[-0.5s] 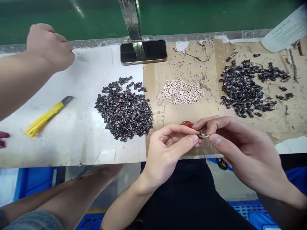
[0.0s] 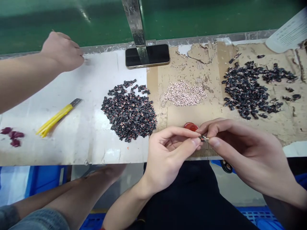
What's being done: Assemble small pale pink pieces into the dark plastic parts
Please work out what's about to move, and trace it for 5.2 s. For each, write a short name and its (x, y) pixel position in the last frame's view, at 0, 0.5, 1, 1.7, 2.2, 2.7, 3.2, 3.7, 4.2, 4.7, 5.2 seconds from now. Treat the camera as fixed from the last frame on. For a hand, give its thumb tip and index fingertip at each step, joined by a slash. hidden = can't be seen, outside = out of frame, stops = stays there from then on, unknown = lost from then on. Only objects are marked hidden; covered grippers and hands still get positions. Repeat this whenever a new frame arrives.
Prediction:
small pale pink piece: (207, 139) (207, 139) (207, 132) hidden hidden hidden hidden hidden hidden hidden hidden
small pale pink piece: hidden hidden hidden hidden hidden hidden hidden hidden hidden (196, 123) (211, 141)
left hand: (203, 139)/(199, 139) (201, 140)/(201, 141) (208, 132)/(198, 135) (148, 90)/(149, 82) (132, 86)/(139, 86) (131, 83)/(136, 76) (138, 96)/(143, 87) (150, 105)/(153, 95) (185, 113)/(195, 106) (191, 124)/(197, 124) (200, 146)/(206, 144)
right hand: (205, 139)/(207, 143) (205, 140)/(207, 142) (202, 133)/(214, 127) unknown

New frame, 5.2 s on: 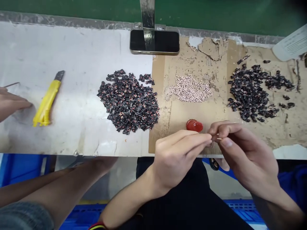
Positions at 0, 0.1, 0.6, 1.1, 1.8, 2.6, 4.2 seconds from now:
dark plastic part: hidden hidden hidden (207, 131) (218, 135) (220, 134) hidden
small pale pink piece: (219, 139) (220, 133) (201, 130) (231, 132) (225, 135) (222, 131) hidden
left hand: (208, 143)/(216, 142) (198, 137)/(206, 137) (172, 128)/(180, 120) (204, 133)/(211, 128) (215, 138)/(218, 130) (218, 133)/(215, 122) (130, 72)/(126, 68)
right hand: (219, 137)/(218, 141) (218, 133)/(218, 136) (205, 132)/(202, 130) (231, 131)/(226, 135) (225, 133)/(223, 138) (218, 131)/(225, 128) (218, 94)/(215, 87)

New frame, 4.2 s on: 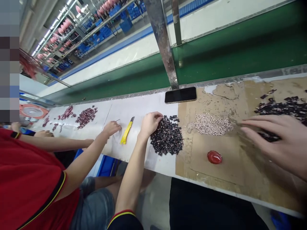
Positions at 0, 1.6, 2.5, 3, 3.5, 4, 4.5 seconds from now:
dark plastic part: hidden (196, 157) hidden hidden hidden hidden (208, 172)
small pale pink piece: hidden hidden hidden (218, 167) (215, 165) (215, 175) (227, 167)
left hand: (164, 116)/(162, 113) (197, 159)/(198, 155) (210, 167)/(216, 165) (211, 169)/(218, 168) (211, 166)/(216, 168) (220, 180)/(214, 177) (213, 177)/(213, 173)

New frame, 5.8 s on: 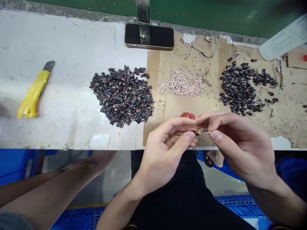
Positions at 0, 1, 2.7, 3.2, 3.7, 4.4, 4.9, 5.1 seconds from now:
dark plastic part: (197, 133) (200, 140) hidden hidden hidden hidden hidden hidden
small pale pink piece: (209, 132) (203, 140) hidden hidden hidden hidden hidden hidden
small pale pink piece: hidden hidden hidden hidden hidden (211, 121) (205, 125) (203, 131)
left hand: (197, 133)/(200, 126) (197, 140)/(202, 130) (121, 108)/(124, 102) (114, 104)/(115, 102) (131, 105)/(130, 104) (204, 128)/(216, 124) (199, 128)/(204, 130) (197, 132)/(204, 135)
right hand: (208, 133)/(209, 135) (204, 142)/(205, 144) unknown

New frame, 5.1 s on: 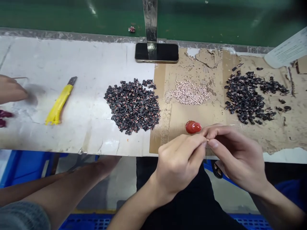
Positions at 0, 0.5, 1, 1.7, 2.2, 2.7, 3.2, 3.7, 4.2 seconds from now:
dark plastic part: hidden hidden hidden (207, 139) (208, 141) (207, 145) (226, 159) (235, 112) (239, 92)
small pale pink piece: (208, 140) (202, 130) (203, 130) (215, 138) (213, 141) (211, 145) (229, 155) hidden hidden
left hand: (202, 141)/(209, 144) (185, 138)/(187, 136) (181, 139)/(185, 132) (203, 140)/(207, 133) (204, 141)/(208, 133) (199, 146)/(209, 138) (222, 149)/(211, 140) (201, 140)/(184, 115) (129, 120)/(134, 117)
right hand: (207, 140)/(207, 141) (206, 130)/(205, 129) (205, 132)/(203, 130) (217, 136)/(217, 143) (213, 138)/(214, 144) (208, 143)/(209, 146) (220, 155)/(232, 152) unknown

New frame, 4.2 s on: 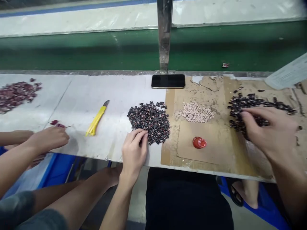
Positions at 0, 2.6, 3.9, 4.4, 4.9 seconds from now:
right hand: (238, 112)/(235, 110) (189, 122)/(186, 105) (182, 121)/(177, 103) (195, 122)/(190, 99) (194, 112)/(190, 111)

